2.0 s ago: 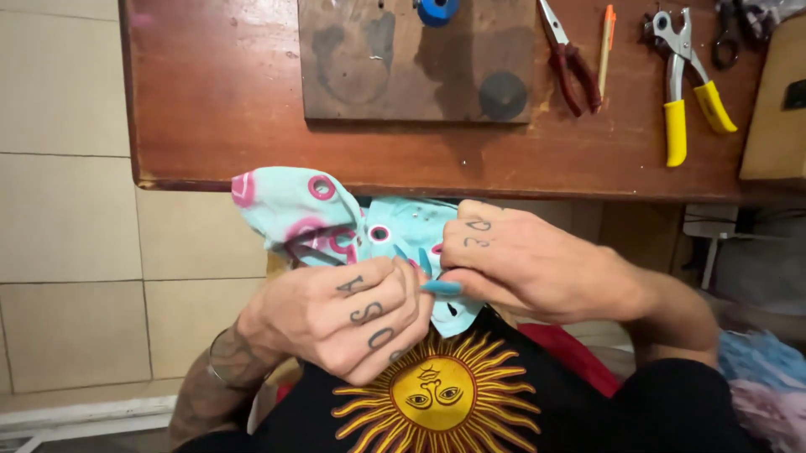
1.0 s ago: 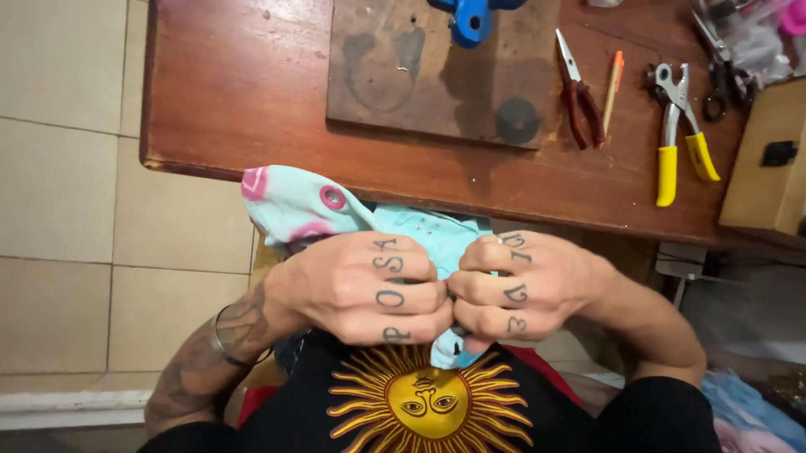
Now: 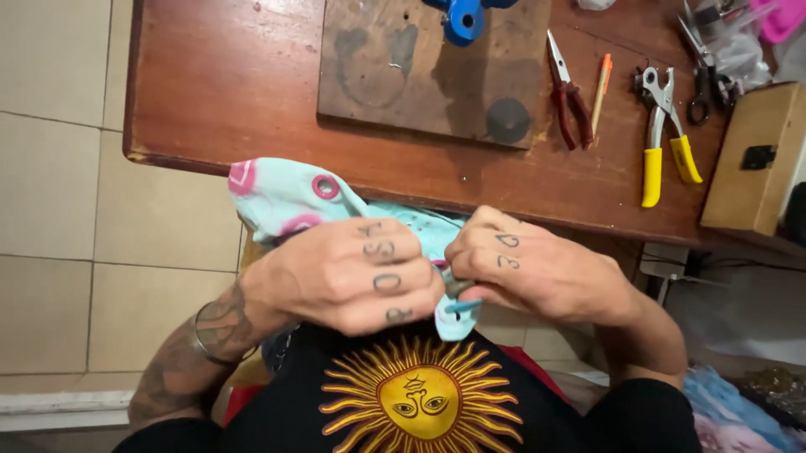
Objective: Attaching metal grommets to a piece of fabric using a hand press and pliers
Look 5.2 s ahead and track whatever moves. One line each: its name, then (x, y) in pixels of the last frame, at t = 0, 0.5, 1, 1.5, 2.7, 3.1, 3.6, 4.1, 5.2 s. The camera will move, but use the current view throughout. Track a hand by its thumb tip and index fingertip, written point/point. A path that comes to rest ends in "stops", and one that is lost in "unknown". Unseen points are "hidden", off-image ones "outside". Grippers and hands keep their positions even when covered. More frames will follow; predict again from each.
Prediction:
light blue fabric with pink prints: (359, 211) (341, 210) (346, 208) (375, 206) (374, 203) (377, 218) (364, 213) (378, 209) (348, 197)
small cylindrical metal press die: (451, 279) (430, 256) (427, 253) hidden (442, 260) (444, 277) (439, 254) hidden (463, 257)
left hand: (435, 291)/(433, 288) (414, 301)/(405, 259) (409, 270)/(416, 257) (414, 267)/(407, 268) (436, 254)/(422, 276) (445, 260)/(418, 287) (429, 239)/(415, 268) (439, 255)/(423, 263) (451, 261)/(438, 245)
right hand: (470, 304)/(454, 282) (427, 281)/(435, 248) (421, 278)/(431, 248) (452, 249)/(432, 260) (443, 282)/(449, 255) (451, 285)/(456, 266) (448, 269)/(431, 258) (462, 245)/(447, 255) (479, 264)/(465, 250)

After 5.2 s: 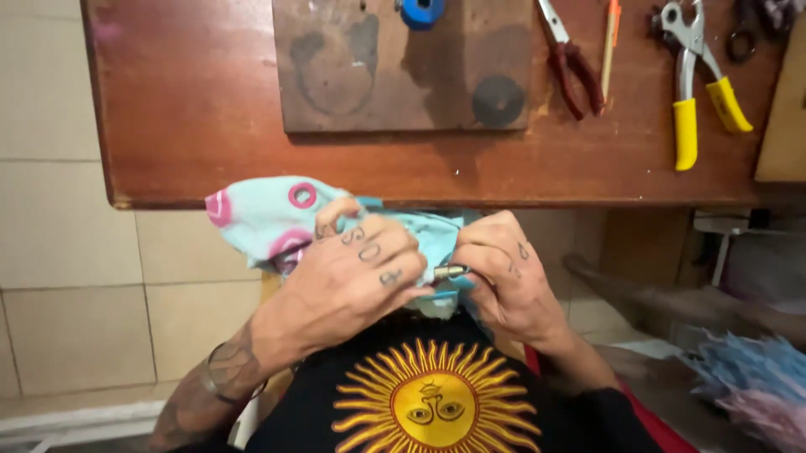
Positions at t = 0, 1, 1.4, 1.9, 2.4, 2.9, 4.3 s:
light blue fabric with pink prints: (315, 224) (378, 238) (382, 256) (353, 251) (345, 272) (349, 267) (359, 242)
small cylindrical metal press die: (450, 271) (453, 316) (441, 347) (435, 354) (428, 361) (427, 316) (433, 298)
left hand: (433, 280)/(418, 262) (442, 317)/(421, 316) (427, 334)/(420, 340) (411, 353)/(416, 353) (404, 357)/(416, 360) (407, 318)/(413, 331) (399, 321)/(406, 306)
right hand: (467, 279)/(454, 261) (470, 312)/(446, 309) (456, 351)/(434, 335) (444, 383)/(430, 349) (443, 367)/(428, 328) (435, 337)/(429, 305) (442, 314)/(425, 289)

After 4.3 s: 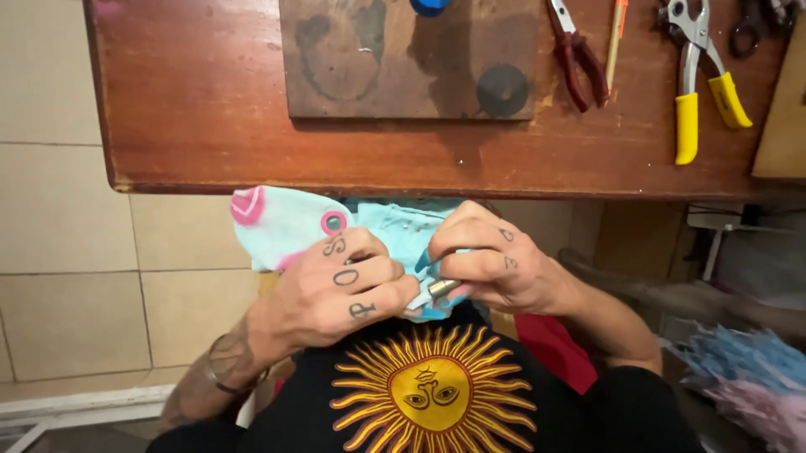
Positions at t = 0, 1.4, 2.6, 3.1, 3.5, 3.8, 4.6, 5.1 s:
light blue fabric with pink prints: (371, 230) (373, 238) (350, 223) (416, 253) (434, 307) (438, 357) (382, 241) (392, 237)
small cylindrical metal press die: (443, 287) hidden (457, 215) (475, 235) (495, 257) (514, 312) (471, 248) (459, 246)
left hand: (412, 308)/(417, 294) (435, 290)/(423, 274) (467, 245)/(437, 245) (418, 275)/(431, 237) (464, 249)/(478, 266) (522, 295)/(484, 306) (469, 265)/(464, 238) (472, 257)/(455, 266)
right hand: (452, 302)/(435, 278) (453, 283)/(458, 287) (518, 220)/(456, 203) (494, 254)/(471, 253) (550, 292)/(515, 261) (531, 269)/(541, 292) (494, 247)/(468, 242) (489, 260)/(472, 235)

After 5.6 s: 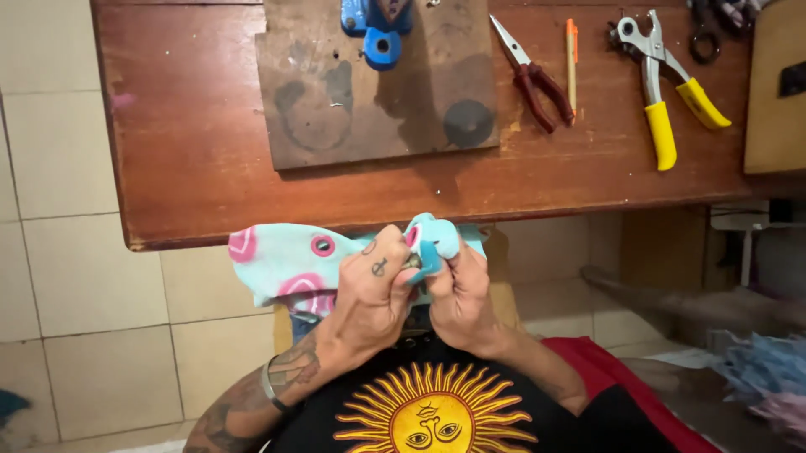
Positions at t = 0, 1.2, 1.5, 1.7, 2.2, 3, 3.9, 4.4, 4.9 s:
small cylindrical metal press die: (412, 262) (416, 248) (414, 247) (409, 250) (406, 244) (411, 248) (412, 251) stops
left hand: (413, 276)/(410, 272) (402, 237)/(403, 268) (399, 229)/(395, 274) (395, 228)/(396, 277) (393, 225)/(399, 274) (392, 238)/(407, 269) (396, 241)/(418, 269) (403, 244)/(423, 261) (401, 255)/(418, 245)
right hand: (433, 250)/(420, 260) (437, 237)/(420, 246) (437, 236)/(423, 251) (434, 236)/(417, 249) (432, 232)/(418, 249) (429, 259)/(422, 229) (432, 262)/(426, 228) (440, 250)/(429, 254) (441, 241)/(434, 260)

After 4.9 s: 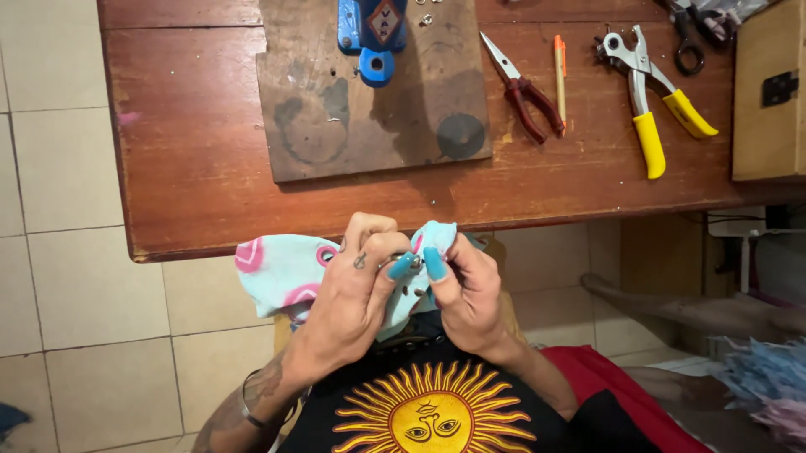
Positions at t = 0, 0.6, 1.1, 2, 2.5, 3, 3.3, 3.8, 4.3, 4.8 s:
light blue fabric with pink prints: (325, 277) (326, 281) (298, 279) (378, 304) (338, 291) (371, 299) stops
small cylindrical metal press die: (411, 262) (403, 262) (398, 259) (388, 252) (400, 277) (368, 215) (356, 214) (361, 211) (378, 227) (385, 229)
red-handled needle-nose pliers: (519, 84) (519, 84) (519, 84) (519, 84) (519, 84) (519, 84) (511, 89) (493, 193) (429, 227) (434, 229)
left hand: (394, 264)/(411, 255) (384, 243)/(402, 268) (405, 260)/(400, 268) (381, 222)/(372, 265) (385, 249)/(399, 295) (355, 209)/(377, 230) (341, 207)/(366, 219) (344, 209)/(375, 222) (358, 224)/(395, 232) (366, 239)/(406, 246)
right hand: (432, 251)/(426, 270) (429, 256)/(431, 275) (403, 315)/(429, 251) (414, 314)/(422, 304) (487, 287)/(473, 270) (523, 146)/(551, 128) (500, 105)/(539, 93) (495, 200)/(491, 187) (447, 213)/(448, 204) (454, 213)/(456, 212)

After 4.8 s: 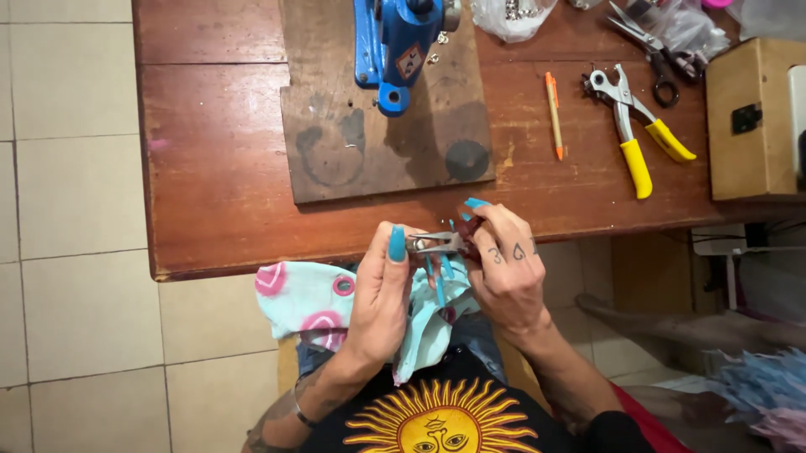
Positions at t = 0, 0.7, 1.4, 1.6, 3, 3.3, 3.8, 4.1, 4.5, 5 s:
light blue fabric with pink prints: (413, 308) (413, 308) (413, 308) (413, 308) (413, 308) (413, 308) (413, 308) (413, 308) (382, 303) (418, 309)
small cylindrical metal press die: (413, 243) (411, 241) (421, 234) (419, 229) (312, 259) (341, 228) (357, 163) (365, 130) stops
red-handled needle-nose pliers: (458, 242) (461, 247) (464, 242) (466, 237) (555, 173) (549, 172) (548, 164) stops
left hand: (397, 252)/(431, 259) (396, 247)/(426, 256) (409, 217)/(421, 259) (414, 212)/(415, 258) (323, 264)/(313, 250) (348, 232)/(340, 222) (375, 145)/(380, 126) (351, 163)/(343, 123) (409, 381)/(387, 297) (421, 255)/(404, 294)
right hand: (472, 229)/(472, 229) (463, 238)/(474, 251) (463, 231)/(473, 249) (463, 226)/(474, 243) (547, 190)/(569, 194) (536, 187)/(567, 187) (536, 184)/(567, 185) (484, 293)/(490, 241) (445, 276)/(444, 283) (503, 263)/(470, 274)

